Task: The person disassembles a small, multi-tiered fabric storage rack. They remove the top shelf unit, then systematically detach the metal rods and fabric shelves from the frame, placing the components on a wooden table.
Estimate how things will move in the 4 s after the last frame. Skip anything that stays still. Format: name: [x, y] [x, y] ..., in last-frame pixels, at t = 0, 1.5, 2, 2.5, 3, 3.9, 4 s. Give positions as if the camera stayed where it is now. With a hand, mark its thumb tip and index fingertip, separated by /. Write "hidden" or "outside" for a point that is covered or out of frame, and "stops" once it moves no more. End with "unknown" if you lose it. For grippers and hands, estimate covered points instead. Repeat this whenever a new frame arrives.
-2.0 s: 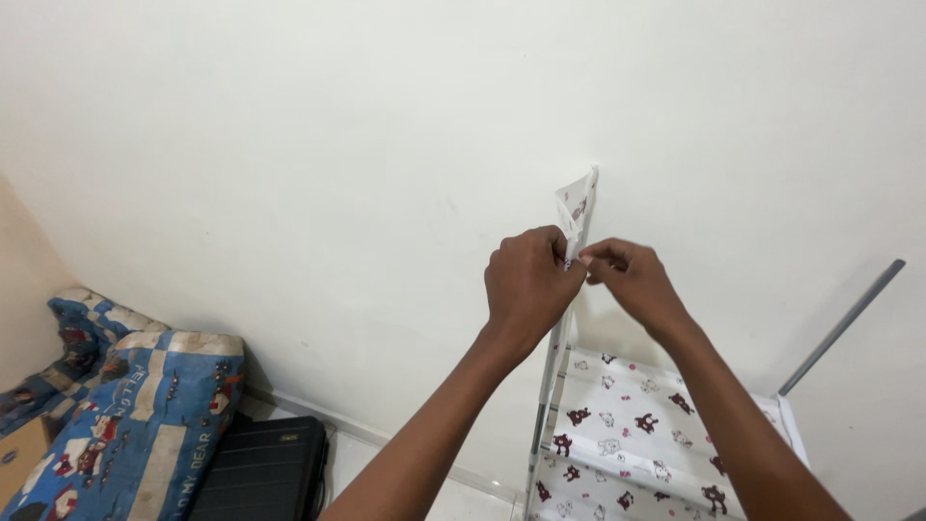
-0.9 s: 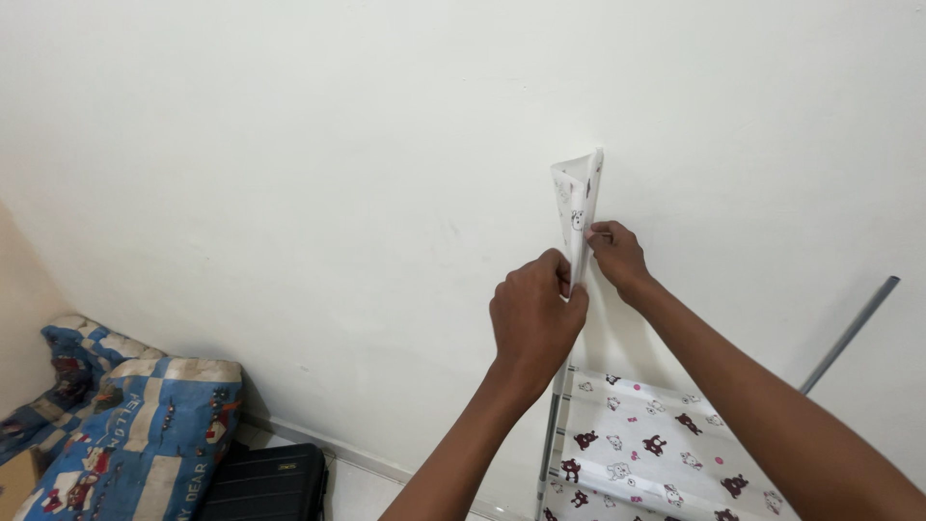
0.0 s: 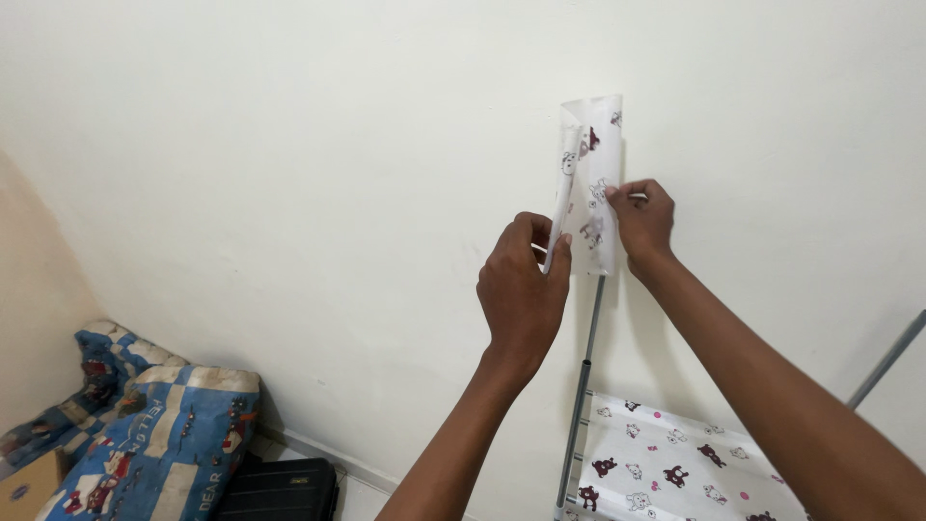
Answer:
white bear-print fabric panel: [590, 185] outside hidden hidden hidden hidden hidden
left hand: [567, 236]/[549, 238] outside unknown
right hand: [609, 189]/[619, 194] outside unknown

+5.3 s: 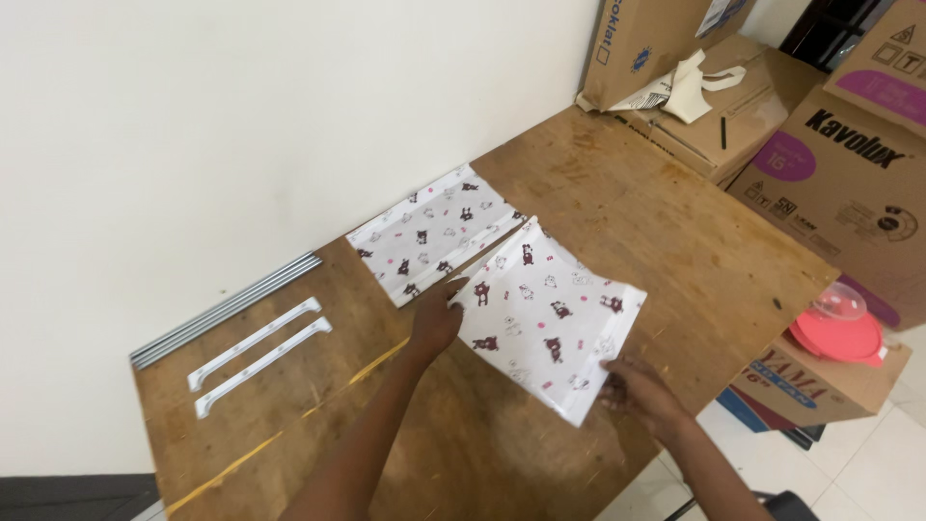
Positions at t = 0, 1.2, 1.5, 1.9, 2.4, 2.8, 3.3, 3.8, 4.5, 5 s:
white bear-print fabric panel: [547, 318] [532, 275] [546, 289] [546, 289] hidden hidden hidden hidden hidden hidden
left hand: [458, 305]/[465, 278] [517, 291]/[501, 266] [511, 213]/[460, 174] [276, 310]/[155, 312] outside unknown
right hand: [607, 364]/[602, 368] [586, 294]/[586, 312] [575, 196]/[586, 184] [408, 222]/[424, 129] outside/[7, 508] outside outside unknown

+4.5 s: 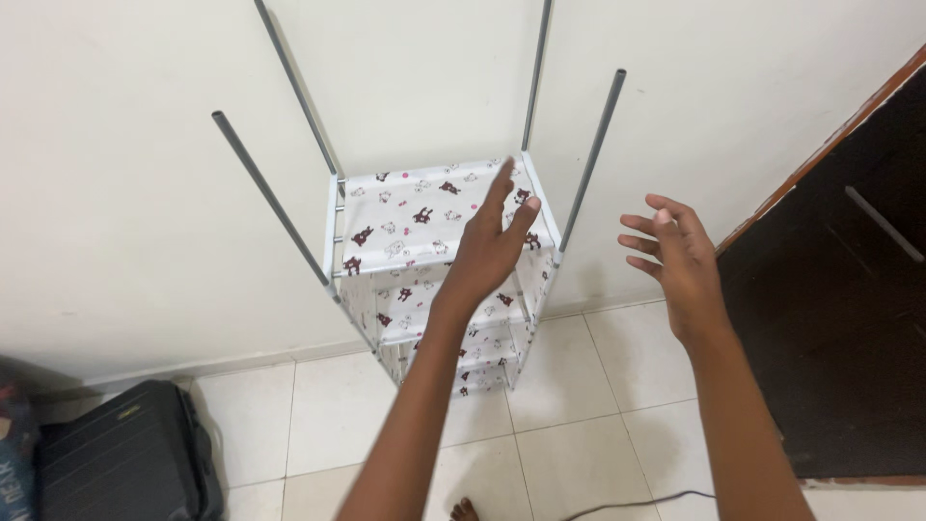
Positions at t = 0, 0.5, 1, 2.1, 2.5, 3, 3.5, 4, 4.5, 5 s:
gray metal rod: [592, 162] [581, 165] [582, 166] [572, 159] [580, 163] [573, 165] [591, 74] [645, 168] [687, 172] outside
left hand: [534, 201]/[507, 165] [520, 263]/[515, 234] [517, 282]/[513, 235] [512, 258]/[515, 226] [512, 255]/[514, 223] [512, 254]/[514, 223] [511, 255]/[512, 223] [530, 204]/[548, 214] [573, 147]/[561, 154] [834, 211]/[798, 206]
right hand: [661, 211]/[646, 201] [584, 162]/[571, 178] [556, 163]/[574, 199] [549, 158]/[565, 187] [556, 162]/[573, 199] [557, 175]/[563, 201] [556, 99]/[582, 135] [653, 144]/[631, 171] [802, 201]/[779, 204] outside

